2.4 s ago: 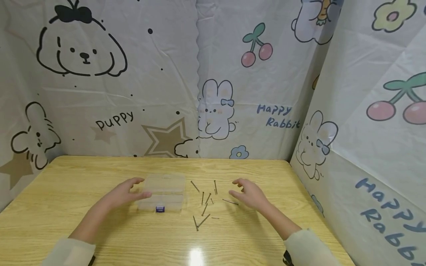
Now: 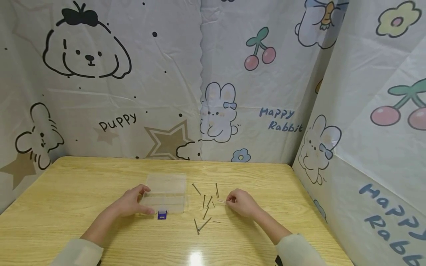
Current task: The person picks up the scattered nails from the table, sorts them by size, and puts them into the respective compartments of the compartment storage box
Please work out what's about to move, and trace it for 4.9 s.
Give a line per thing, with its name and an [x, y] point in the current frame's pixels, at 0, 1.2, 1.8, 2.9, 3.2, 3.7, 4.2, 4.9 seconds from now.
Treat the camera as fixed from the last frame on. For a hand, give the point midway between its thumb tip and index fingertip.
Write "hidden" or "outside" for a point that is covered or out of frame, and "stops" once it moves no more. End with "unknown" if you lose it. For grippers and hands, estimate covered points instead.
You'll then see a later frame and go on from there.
long metal nail: [224, 201] [205, 200] [192, 200] [160, 206] [155, 206] [150, 205] [150, 205] [153, 209]
right hand: [227, 201] [208, 200] [195, 199] [166, 206] [161, 205] [158, 205] stops

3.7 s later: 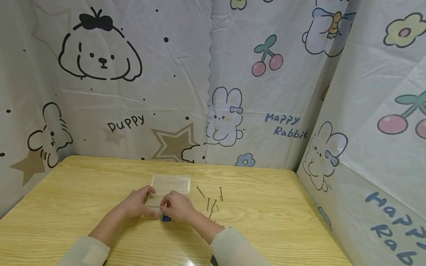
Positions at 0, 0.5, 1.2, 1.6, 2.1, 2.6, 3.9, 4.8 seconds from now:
right hand: [163, 206] [162, 205] [162, 204] [169, 200] [185, 195] [205, 191] [223, 197] [229, 197]

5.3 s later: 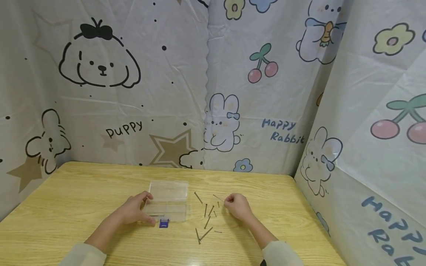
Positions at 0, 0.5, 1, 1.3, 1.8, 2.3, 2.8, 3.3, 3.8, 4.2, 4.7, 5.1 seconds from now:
long metal nail: [219, 199] [211, 198] [201, 201] [196, 201] [189, 203] [180, 205] [170, 208] [163, 210] [157, 212] [154, 213] stops
right hand: [225, 202] [218, 201] [209, 202] [204, 203] [197, 204] [189, 205] [181, 208] [175, 210] [169, 212] [165, 213] stops

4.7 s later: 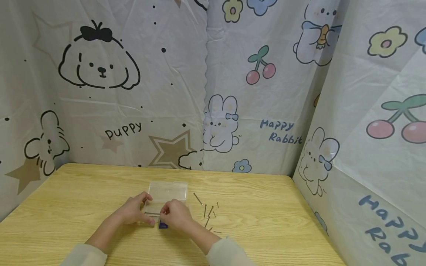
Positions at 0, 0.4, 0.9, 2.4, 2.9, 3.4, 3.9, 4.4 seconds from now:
right hand: [164, 214] [164, 214] [162, 211] [182, 199] [190, 196] [198, 194] [202, 197] [202, 200]

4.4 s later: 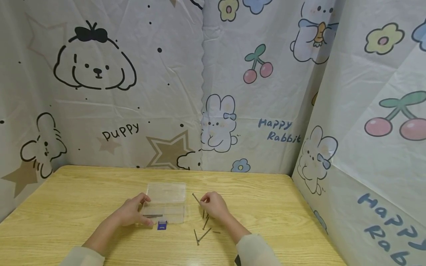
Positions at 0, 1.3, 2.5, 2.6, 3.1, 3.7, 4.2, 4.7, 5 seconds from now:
long metal nail: [196, 199] [197, 200] [199, 198] [199, 198] [194, 200] [188, 203] [183, 206] [175, 211] [170, 212]
right hand: [201, 201] [205, 202] [207, 200] [207, 200] [203, 202] [197, 204] [192, 207] [185, 212] [180, 213]

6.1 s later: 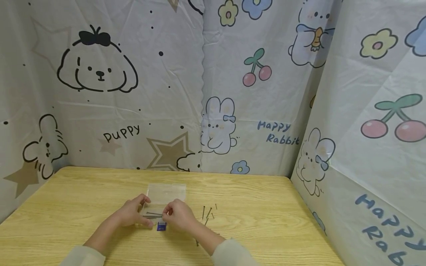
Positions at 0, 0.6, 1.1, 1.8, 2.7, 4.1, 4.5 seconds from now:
right hand: [166, 214] [164, 215] [163, 214] [167, 210] [189, 213] [208, 229] [210, 229]

